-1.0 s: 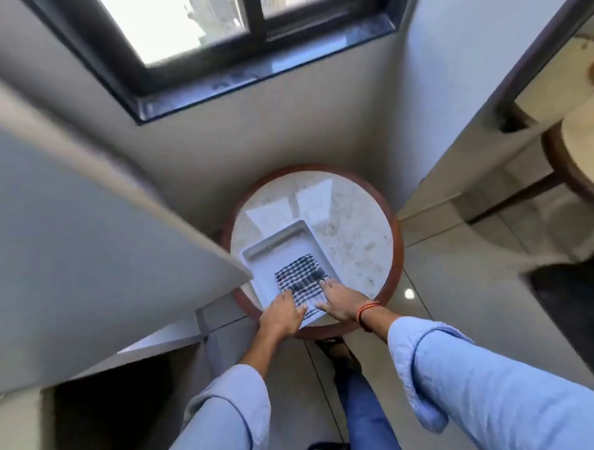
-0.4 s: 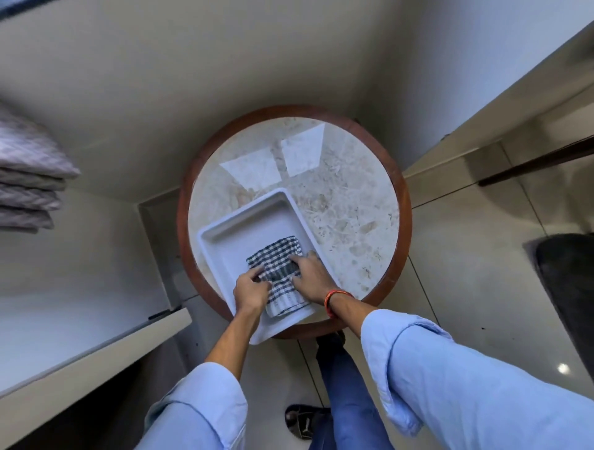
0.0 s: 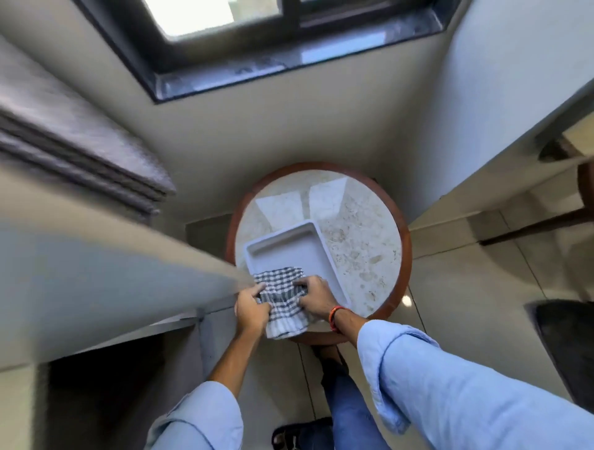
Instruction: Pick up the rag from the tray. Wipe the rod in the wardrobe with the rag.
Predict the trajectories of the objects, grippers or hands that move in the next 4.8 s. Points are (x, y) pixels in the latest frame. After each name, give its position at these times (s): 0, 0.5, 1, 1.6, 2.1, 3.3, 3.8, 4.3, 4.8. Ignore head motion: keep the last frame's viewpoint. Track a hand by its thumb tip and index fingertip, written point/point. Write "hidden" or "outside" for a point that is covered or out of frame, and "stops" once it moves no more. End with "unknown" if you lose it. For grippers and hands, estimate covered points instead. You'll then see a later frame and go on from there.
black and white checkered rag: (282, 300) outside hidden hidden hidden hidden hidden hidden hidden
left hand: (267, 310)/(264, 288) outside unknown
right hand: (303, 304)/(295, 287) outside unknown

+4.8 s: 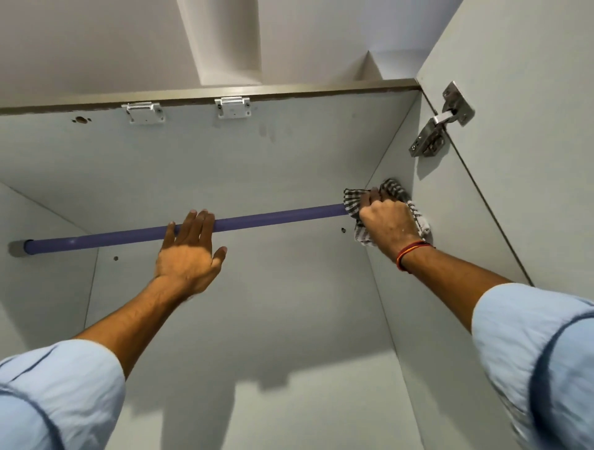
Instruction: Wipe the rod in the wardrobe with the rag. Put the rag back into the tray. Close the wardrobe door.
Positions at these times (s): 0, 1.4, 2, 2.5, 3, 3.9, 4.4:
wooden wardrobe door with lock: (529, 130) (529, 130) (529, 130) (529, 130) hidden outside outside

